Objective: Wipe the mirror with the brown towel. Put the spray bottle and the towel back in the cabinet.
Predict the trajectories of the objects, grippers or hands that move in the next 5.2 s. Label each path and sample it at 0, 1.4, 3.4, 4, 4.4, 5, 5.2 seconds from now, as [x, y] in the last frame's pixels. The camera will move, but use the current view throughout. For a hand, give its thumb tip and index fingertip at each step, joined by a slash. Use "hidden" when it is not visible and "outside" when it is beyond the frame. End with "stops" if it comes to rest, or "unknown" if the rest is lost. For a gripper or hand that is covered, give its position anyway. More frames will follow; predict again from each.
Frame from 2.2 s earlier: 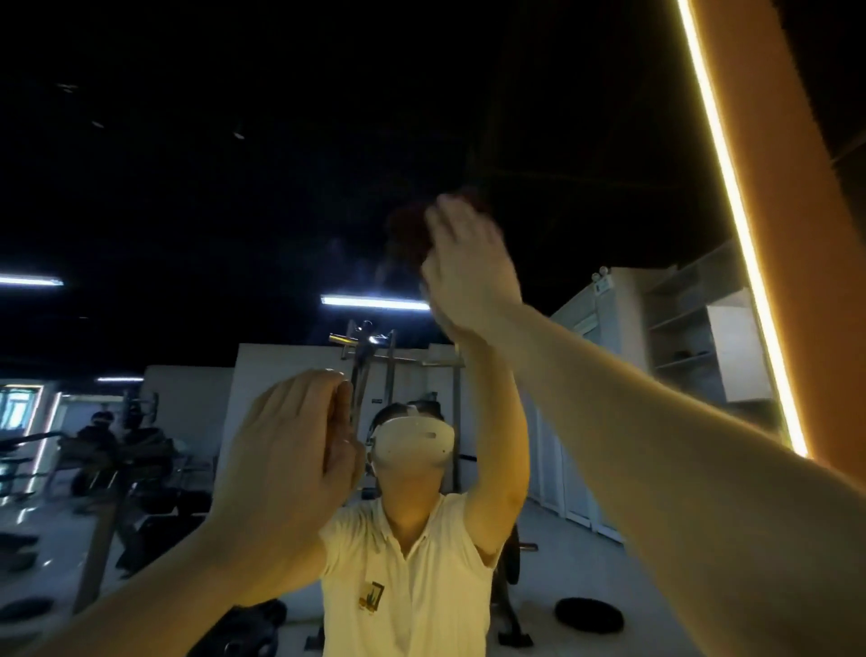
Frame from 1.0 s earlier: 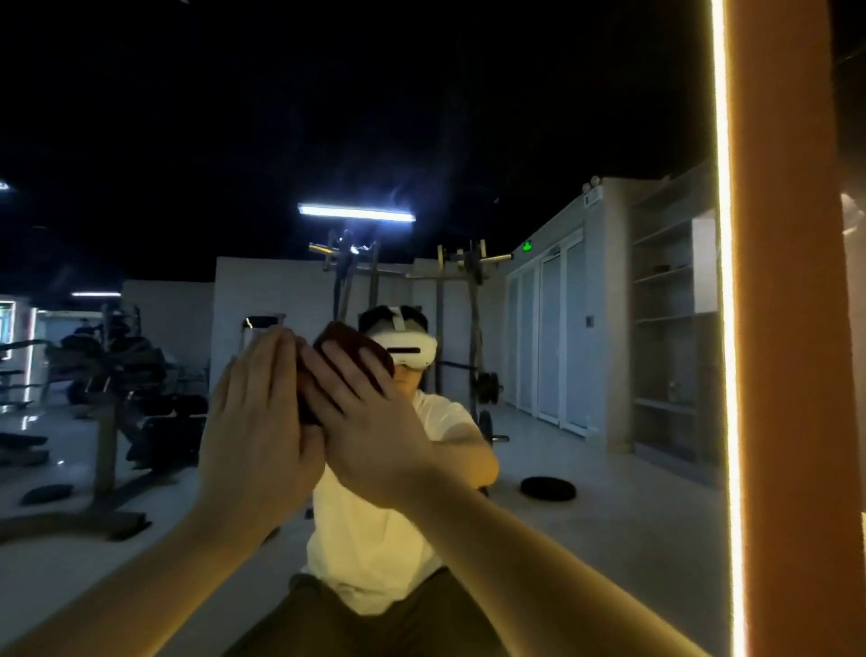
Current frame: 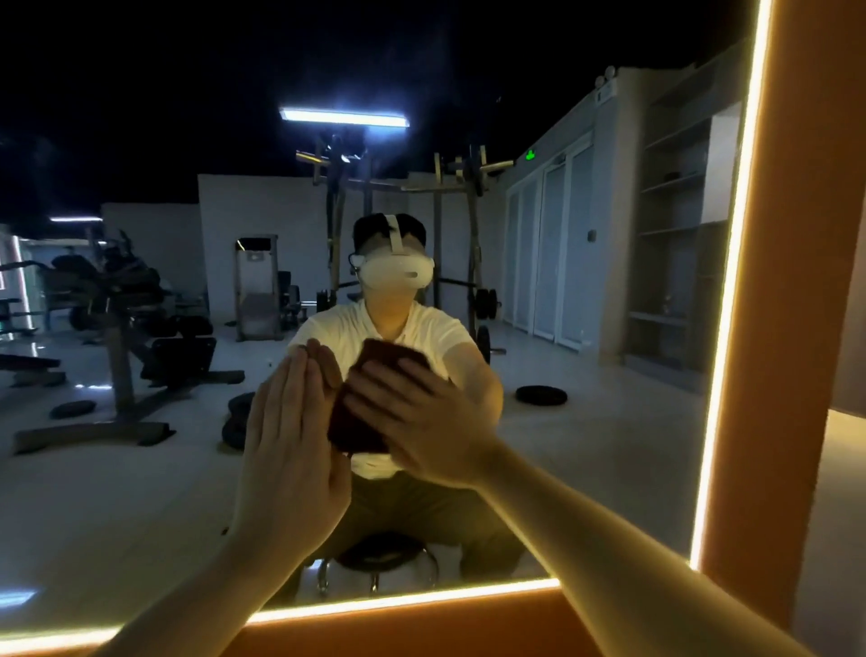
brown towel: [376, 393] [655, 513] outside outside outside hidden hidden
left hand: [339, 433]/[310, 365] [393, 574]/[379, 491] outside outside outside unknown
right hand: [386, 434]/[356, 388] [646, 520]/[663, 516] outside outside outside unknown

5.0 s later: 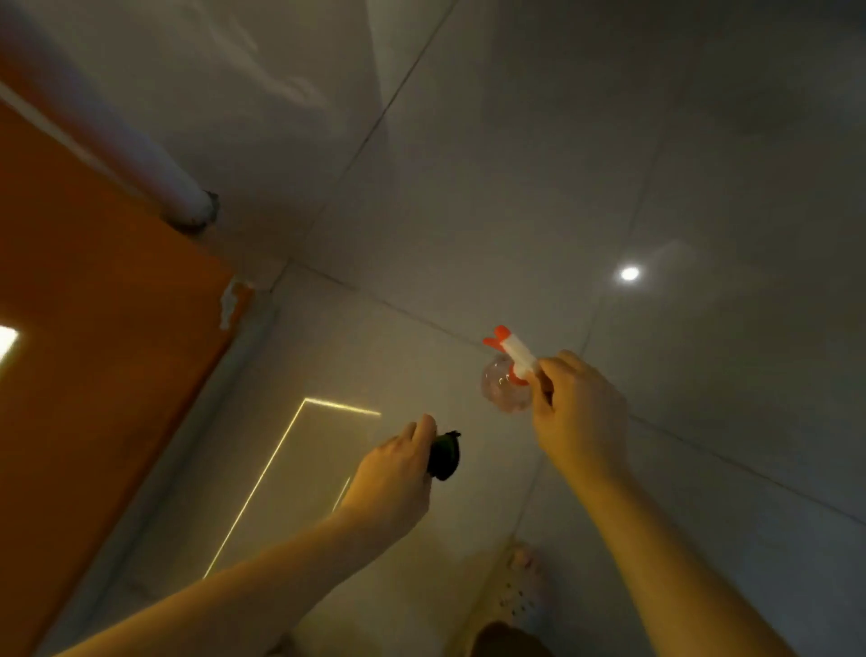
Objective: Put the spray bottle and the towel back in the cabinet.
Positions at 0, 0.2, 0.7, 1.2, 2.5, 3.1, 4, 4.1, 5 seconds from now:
brown towel: [544, 385] outside hidden hidden hidden hidden hidden hidden hidden
pink spray bottle with red trigger: [510, 374] [794, 319] hidden hidden hidden hidden hidden hidden hidden
black and green cloth: [444, 455] [618, 477] hidden hidden hidden hidden hidden hidden hidden
left hand: [422, 465]/[433, 439] [602, 462]/[617, 446] unknown
right hand: [536, 378]/[542, 389] outside unknown

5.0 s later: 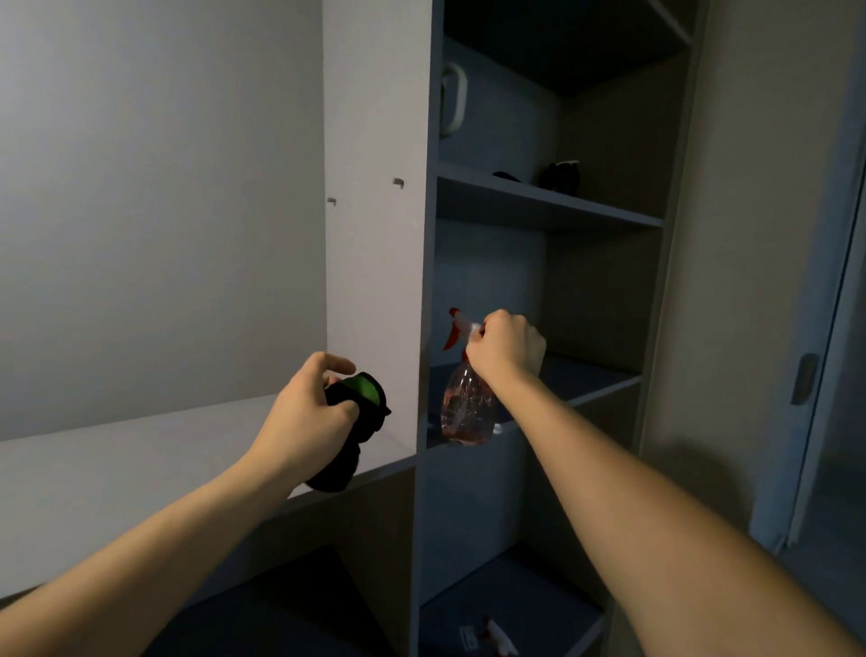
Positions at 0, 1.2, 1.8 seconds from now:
brown towel: hidden [225, 407] [172, 473]
black and green cloth: [349, 427] [48, 442] outside
left hand: [341, 405]/[353, 373] [68, 354]/[30, 382] [78, 549]/[45, 491]
right hand: [475, 329]/[487, 333] [176, 349]/[211, 349] [137, 514]/[144, 505]

